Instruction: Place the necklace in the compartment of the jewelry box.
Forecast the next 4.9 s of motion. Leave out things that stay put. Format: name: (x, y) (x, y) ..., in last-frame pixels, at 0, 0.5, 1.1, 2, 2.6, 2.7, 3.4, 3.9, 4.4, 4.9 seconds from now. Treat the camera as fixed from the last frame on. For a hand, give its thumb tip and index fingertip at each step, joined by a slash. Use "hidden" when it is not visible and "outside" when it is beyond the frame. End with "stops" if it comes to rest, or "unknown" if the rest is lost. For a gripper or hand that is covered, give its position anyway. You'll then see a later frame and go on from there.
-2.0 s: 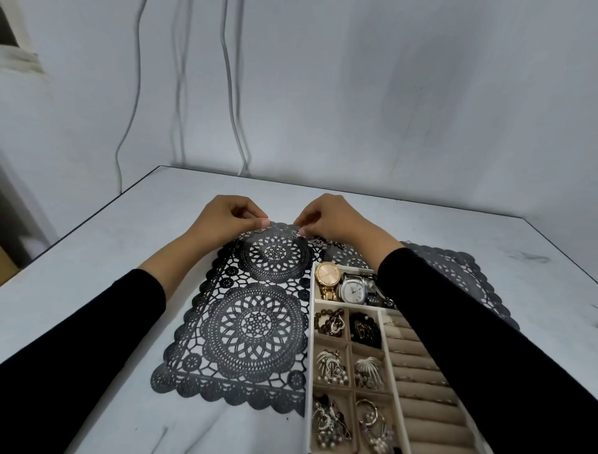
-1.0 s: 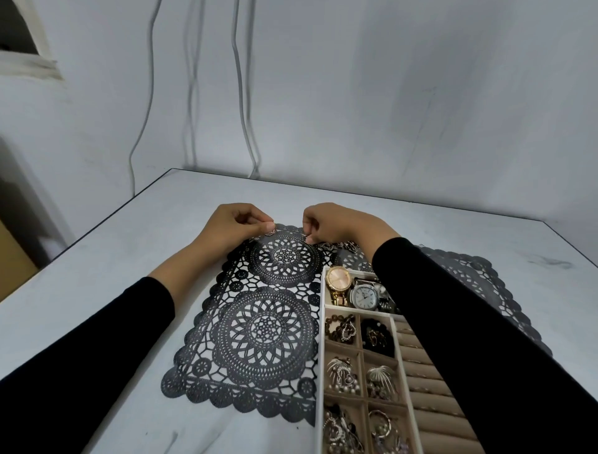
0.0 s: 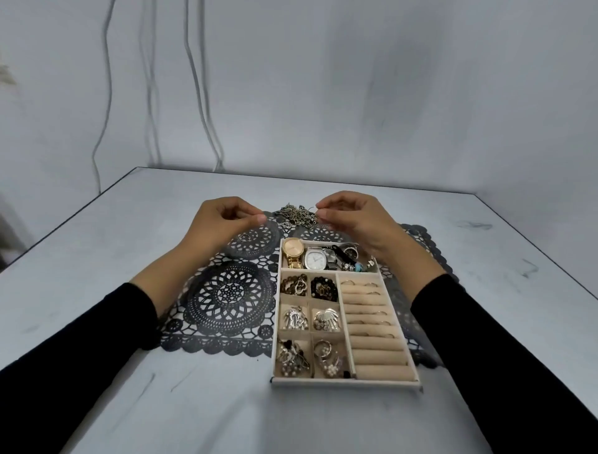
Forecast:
thin gold ring: (313, 210) (386, 247) (398, 322) (391, 348) stops
thin gold ring: (268, 216) (313, 243) (337, 282) (335, 285) (334, 285) (334, 285) (344, 301) (359, 316) (360, 332) (359, 332)
left hand: (264, 220)/(259, 216) (316, 255)/(310, 246) (343, 306)/(339, 293) (340, 307)/(338, 294) (339, 307)/(336, 293) (340, 308)/(337, 294) (356, 321)/(352, 307) (370, 335)/(365, 323) (376, 348)/(373, 338) (373, 344)/(377, 337)
right hand: (319, 218)/(319, 208) (403, 255)/(398, 241) (416, 332)/(411, 320) (403, 349)/(395, 346) (402, 349)/(397, 353) (402, 349)/(396, 354) (418, 287)/(411, 276) (411, 300)/(406, 281) stops

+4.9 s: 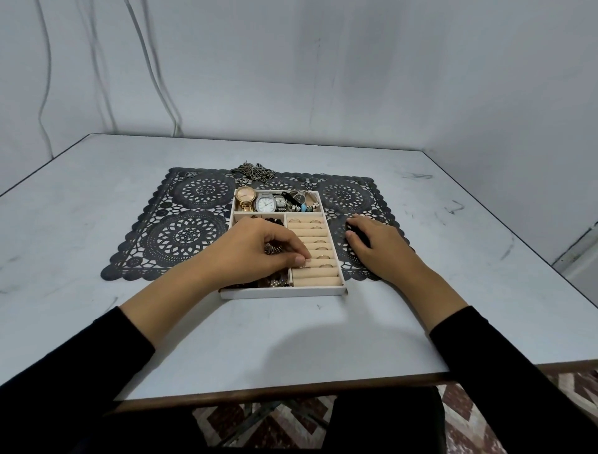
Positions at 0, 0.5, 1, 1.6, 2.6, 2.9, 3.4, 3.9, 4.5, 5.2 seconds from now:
thin metal ring: hidden hidden hidden hidden hidden hidden hidden hidden (207, 184) (222, 168)
left hand: (306, 259)/(311, 254) (310, 262)/(310, 256) (305, 265)/(305, 256) (308, 262)/(308, 255) (200, 188)/(203, 182) (190, 180)/(195, 171) (193, 174)/(195, 171) (194, 176)/(197, 169) (194, 177)/(195, 171) (191, 170)/(191, 165)
right hand: (348, 232)/(347, 220) (348, 231)/(346, 220) (349, 232)/(346, 220) (349, 231)/(347, 219) (261, 161)/(259, 159) (214, 178)/(212, 173) (198, 193)/(197, 186) (200, 194)/(200, 186) (207, 189)/(208, 180) (228, 170)/(224, 168)

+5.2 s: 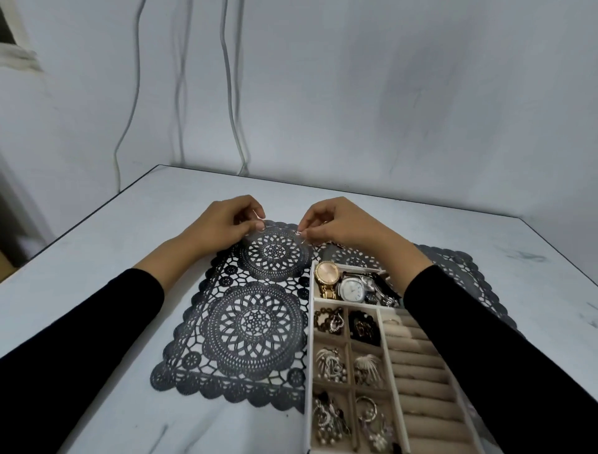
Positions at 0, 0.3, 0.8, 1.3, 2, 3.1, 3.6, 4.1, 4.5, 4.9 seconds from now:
thin metal ring: (300, 233) (341, 232) (440, 299) (459, 399) (461, 439) stops
thin metal ring: (259, 218) (280, 232) (340, 280) (404, 371) (405, 373) (406, 374) (409, 384) (418, 397) (424, 423) (428, 439)
left hand: (260, 226)/(262, 220) (283, 235)/(277, 233) (338, 285)/(330, 278) (409, 380)/(394, 362) (411, 383)/(395, 363) (413, 386)/(395, 366) (415, 394)/(398, 374) (423, 403)/(411, 388) (434, 433)/(423, 417) (443, 449)/(433, 429)
right hand: (306, 236)/(302, 233) (348, 239)/(347, 233) (455, 304)/(452, 290) (476, 405)/(471, 391) (479, 444)/(472, 434) (475, 446)/(463, 443) (477, 446)/(466, 437) (474, 325)/(469, 303) (463, 336)/(462, 313) (464, 336)/(460, 318)

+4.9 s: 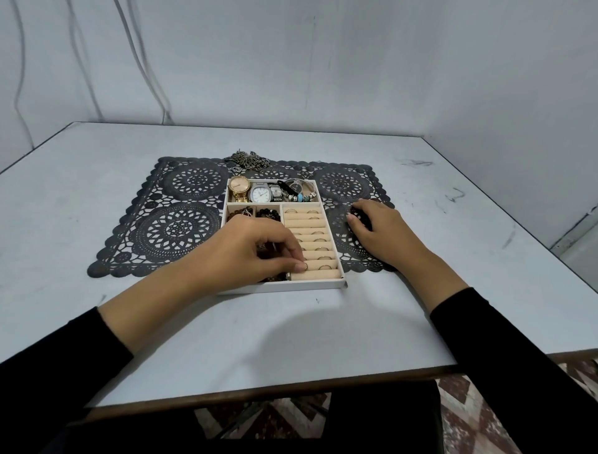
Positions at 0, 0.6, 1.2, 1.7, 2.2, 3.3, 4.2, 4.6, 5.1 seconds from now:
silver chain with black bar: hidden hidden hidden hidden hidden (268, 157) (274, 158) (279, 160) (279, 143)
left hand: (306, 265)/(303, 258) (302, 261)/(304, 255) (305, 266)/(305, 258) (240, 175)/(244, 172) (220, 165)/(223, 155) (218, 157)/(221, 153) (225, 154)/(229, 149) (230, 143)/(238, 142) (237, 155)/(243, 148)
right hand: (349, 215)/(351, 206) (349, 215)/(350, 207) (349, 215)/(352, 206) (350, 184)/(351, 178) (291, 158)/(289, 150) (280, 157)/(275, 157) (281, 155)/(279, 157) (288, 153)/(284, 154) (286, 136)/(284, 134)

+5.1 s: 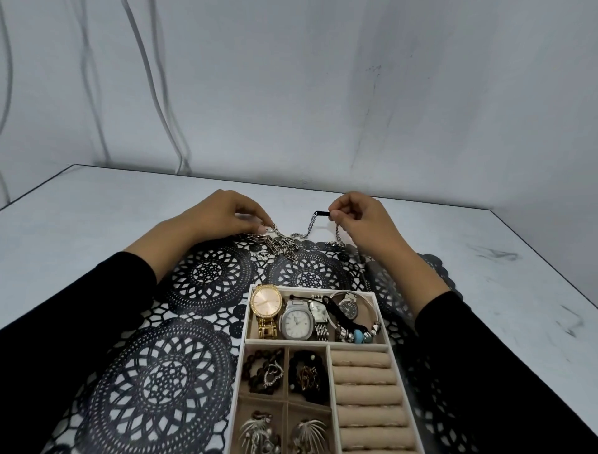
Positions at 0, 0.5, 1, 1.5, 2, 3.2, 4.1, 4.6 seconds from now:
silver chain with black bar: (322, 223) (325, 212) (324, 204) (345, 201) (396, 306) (326, 430) (326, 447) (327, 446)
small silver ring: (274, 228) (271, 216) (269, 211) (253, 227) (242, 287) (252, 351) stops
left hand: (265, 231)/(273, 223) (265, 219)/(268, 215) (262, 216)/(263, 210) (243, 238)/(242, 230) (224, 316)/(226, 303) (234, 401)/(239, 374) (236, 404)/(241, 381) (231, 395)/(239, 371)
right hand: (332, 214)/(330, 212) (337, 197)/(334, 194) (338, 179)/(338, 174) (371, 157)/(373, 146) (438, 222)/(448, 205) (352, 386)/(347, 360) (353, 416)/(346, 382) (356, 414)/(348, 388)

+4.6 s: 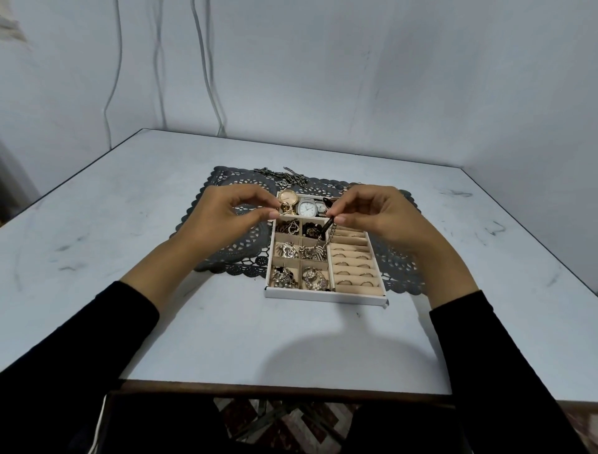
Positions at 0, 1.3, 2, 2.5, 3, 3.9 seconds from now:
silver chain with black bar: (322, 240) (318, 250) stops
small silver ring: (283, 211) (284, 213) (290, 233) (289, 242) (289, 248) (286, 249)
left hand: (275, 214)/(279, 203) (278, 218)/(282, 207) (284, 237)/(287, 227) (283, 244)/(289, 236) (281, 246)/(288, 239) (260, 201)/(262, 188)
right hand: (337, 224)/(333, 214) (325, 241)/(318, 233) (382, 237)/(382, 222) (379, 239)/(381, 227) (379, 239)/(381, 227) (386, 209)/(382, 200)

